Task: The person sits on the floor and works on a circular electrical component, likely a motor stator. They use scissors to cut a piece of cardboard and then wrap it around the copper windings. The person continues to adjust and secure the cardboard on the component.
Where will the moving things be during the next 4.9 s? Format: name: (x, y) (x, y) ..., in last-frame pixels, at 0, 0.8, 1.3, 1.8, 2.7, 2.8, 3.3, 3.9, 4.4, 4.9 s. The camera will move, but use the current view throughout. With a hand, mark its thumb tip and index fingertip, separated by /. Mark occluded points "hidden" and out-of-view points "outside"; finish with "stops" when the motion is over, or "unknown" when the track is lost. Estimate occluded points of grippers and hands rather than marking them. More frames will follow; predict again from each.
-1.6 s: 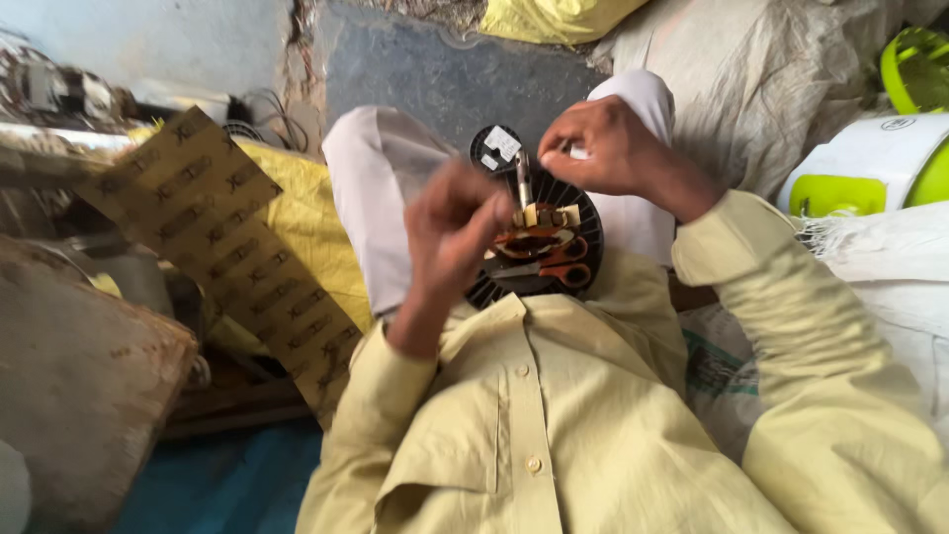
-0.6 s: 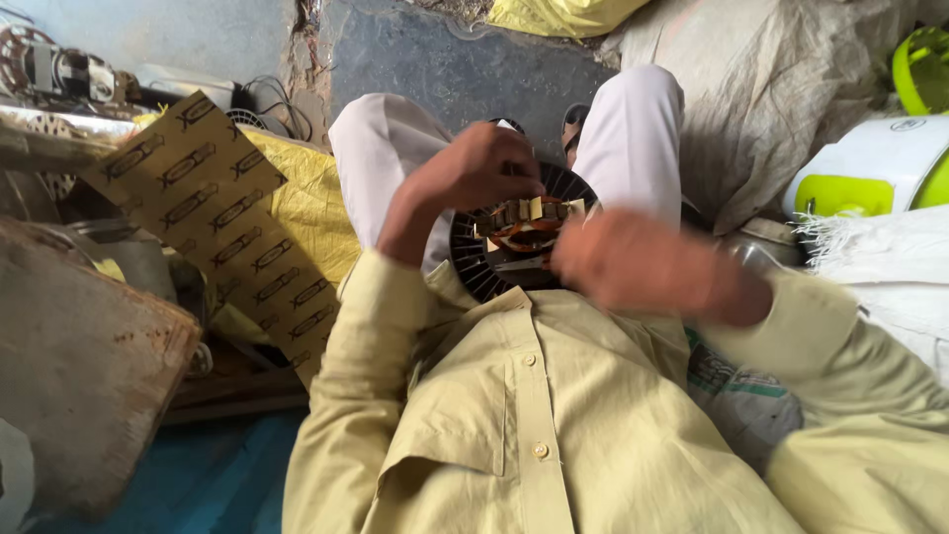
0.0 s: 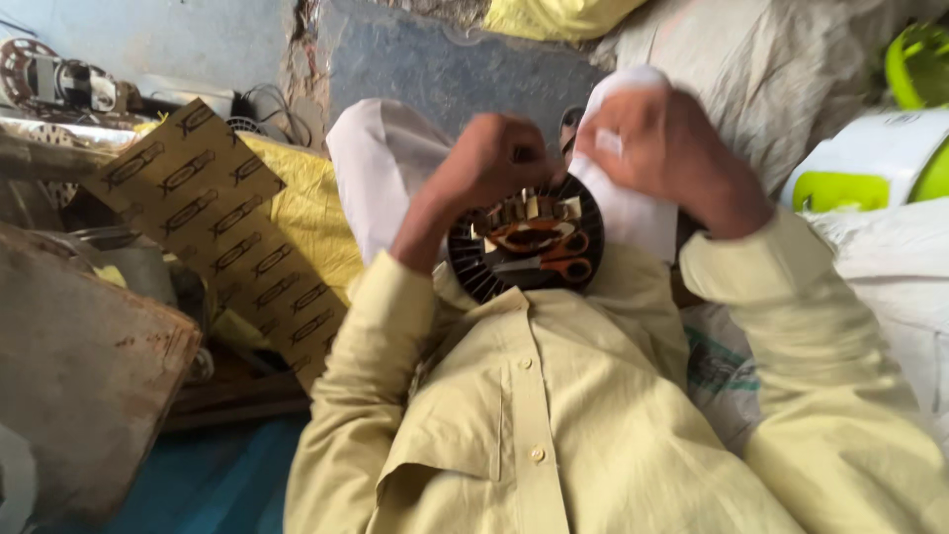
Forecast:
left hand: (557, 167)/(542, 160) (546, 176)/(541, 167) (505, 179)/(495, 182) (536, 254)/(537, 244) (516, 205)/(503, 212) (540, 174)/(524, 174) (526, 263)/(537, 254) (525, 218)/(520, 201) (553, 183)/(541, 172) (522, 235)/(518, 231)
right hand: (574, 169)/(579, 165) (567, 234)/(562, 231) (565, 140)/(567, 136) (552, 224)/(571, 223) (547, 146)/(547, 137) (563, 139)/(569, 127) (549, 193)/(579, 197) (563, 282)/(576, 286) (575, 180)/(589, 165) (544, 154)/(540, 146)

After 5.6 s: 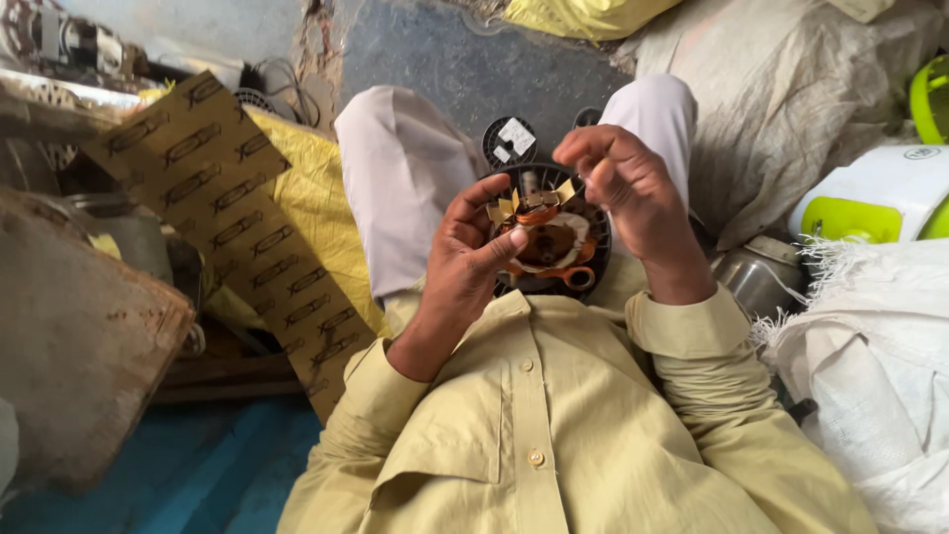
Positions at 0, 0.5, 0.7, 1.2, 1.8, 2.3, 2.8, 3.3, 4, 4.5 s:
motor stator with copper windings and shaft: (540, 227) (503, 224) (499, 210) (515, 199) (535, 219) (553, 202) (550, 205) (528, 216) (541, 217) (526, 224)
left hand: (520, 238)/(504, 185) (500, 218)/(480, 167) (504, 206)/(497, 164) (525, 190)/(521, 176) (547, 213)/(562, 189) (529, 219)/(519, 194) (539, 210)/(523, 191) (524, 246)/(502, 183) (537, 241)/(518, 189) (518, 236)/(496, 177)
right hand: (608, 177)/(572, 171) (563, 170)/(529, 163) (568, 160)/(526, 161) (575, 162)/(536, 162) (592, 187)/(560, 170) (639, 190)/(593, 173) (631, 203)/(595, 177) (550, 245)/(546, 203) (558, 242)/(556, 207) (562, 246)/(560, 193)

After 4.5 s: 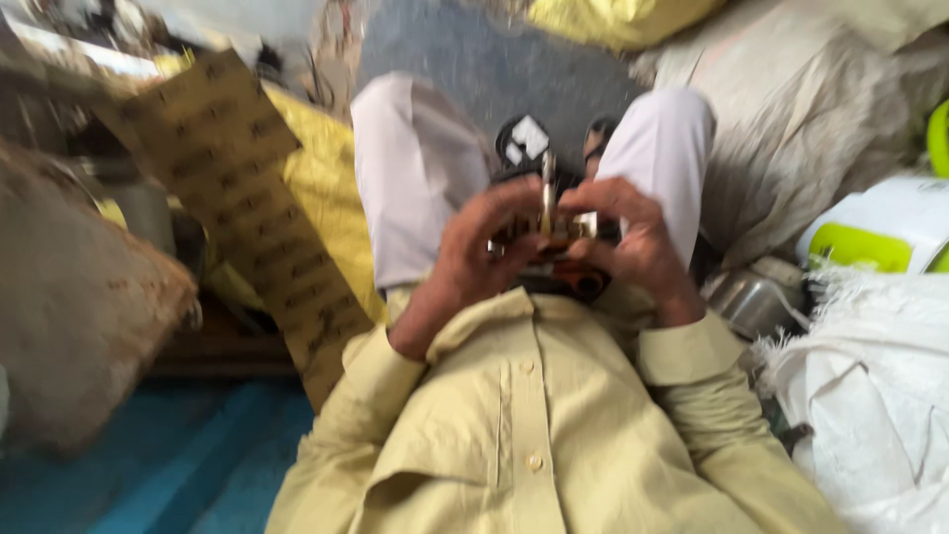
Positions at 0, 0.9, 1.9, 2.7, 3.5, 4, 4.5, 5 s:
motor stator with copper windings and shaft: (549, 231) (528, 229) (528, 229) (528, 229) (528, 229) (528, 229) hidden hidden
orange-handled scissors: (575, 276) (546, 272) (317, 329) (280, 280) (297, 282) (375, 368) (414, 311) (436, 310)
brown printed cardboard sheet: (245, 208) hidden (164, 235) (87, 193) (91, 211) (67, 310) (357, 255) (332, 293)
right hand: (578, 257)/(580, 205) (583, 302)/(551, 276) (400, 336)/(346, 288) (348, 287)/(303, 234) (359, 284)/(310, 231) (442, 379)/(381, 317) (472, 332)/(429, 266) (510, 338)/(461, 277)

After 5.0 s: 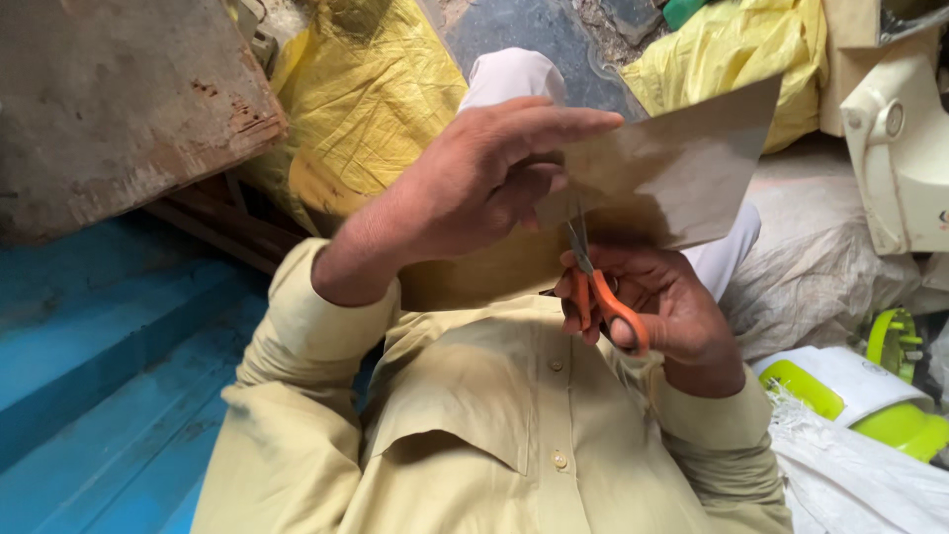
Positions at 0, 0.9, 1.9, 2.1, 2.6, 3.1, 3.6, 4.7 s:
orange-handled scissors: (590, 279) (578, 249) (577, 236) (576, 238) (579, 247) (581, 246) (566, 265) (585, 241)
brown printed cardboard sheet: (593, 208) (560, 197) (574, 171) (570, 187) (577, 194) (534, 244) (513, 270) (545, 199)
small cardboard strip: hidden hidden hidden hidden (556, 198) (560, 208) (531, 189) hidden
left hand: (552, 176)/(603, 116) (551, 140)/(547, 113) (557, 139)/(558, 114) (557, 148)/(559, 122) (564, 163)/(551, 139) (563, 177)/(553, 151) (582, 202)/(566, 182) (541, 154)/(557, 109)
right hand: (619, 340)/(572, 262) (595, 303)/(566, 227) (583, 281)/(570, 203) (584, 280)/(569, 206) (585, 279)/(575, 209) (585, 280)/(574, 210) (575, 281)/(560, 227) (616, 283)/(579, 220)

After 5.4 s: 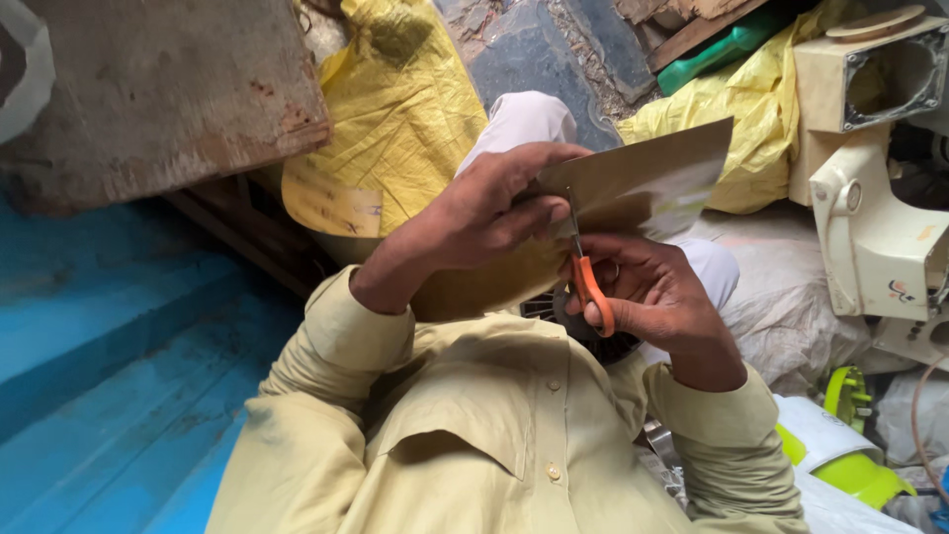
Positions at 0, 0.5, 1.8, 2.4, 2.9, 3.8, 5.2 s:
orange-handled scissors: (583, 268) (583, 267) (429, 143) (726, 389) (638, 371) stops
brown printed cardboard sheet: (556, 237) (536, 259) (411, 201) (444, 199) (463, 181) (556, 212) (556, 212)
small cardboard strip: hidden hidden hidden hidden hidden (556, 197) (689, 335)
left hand: (563, 205)/(590, 158) (568, 224)/(600, 163) (403, 125)/(413, 90) (405, 139)/(404, 119) (523, 191)/(528, 191) (562, 161)/(576, 171) (674, 333)/(698, 326)
right hand: (591, 313)/(574, 250) (585, 309)/(573, 245) (439, 167)/(416, 131) (715, 408)/(721, 339) (657, 353)/(666, 343) (706, 332)/(723, 308) (687, 352)/(689, 345)

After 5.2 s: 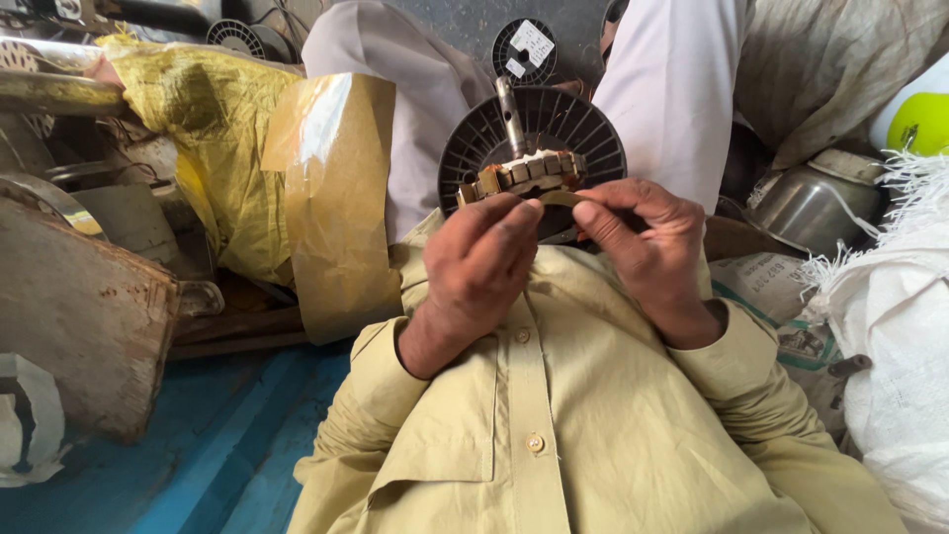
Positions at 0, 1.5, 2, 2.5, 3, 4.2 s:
motor stator with copper windings and shaft: (522, 177) (544, 163) (524, 179) (531, 166) (531, 186) (554, 169)
small cardboard strip: (558, 197) (569, 170) (568, 176) (575, 167) hidden hidden
left hand: (532, 216)/(535, 200) (555, 185)/(554, 157) (534, 201)/(500, 114) (544, 203)/(530, 122) (587, 173)/(563, 175) (560, 201)/(536, 199)
right hand: (584, 206)/(581, 196) (573, 196)/(590, 154) (548, 205)/(554, 162) (560, 198)/(568, 159) (569, 189)/(577, 161) (559, 202)/(558, 171)

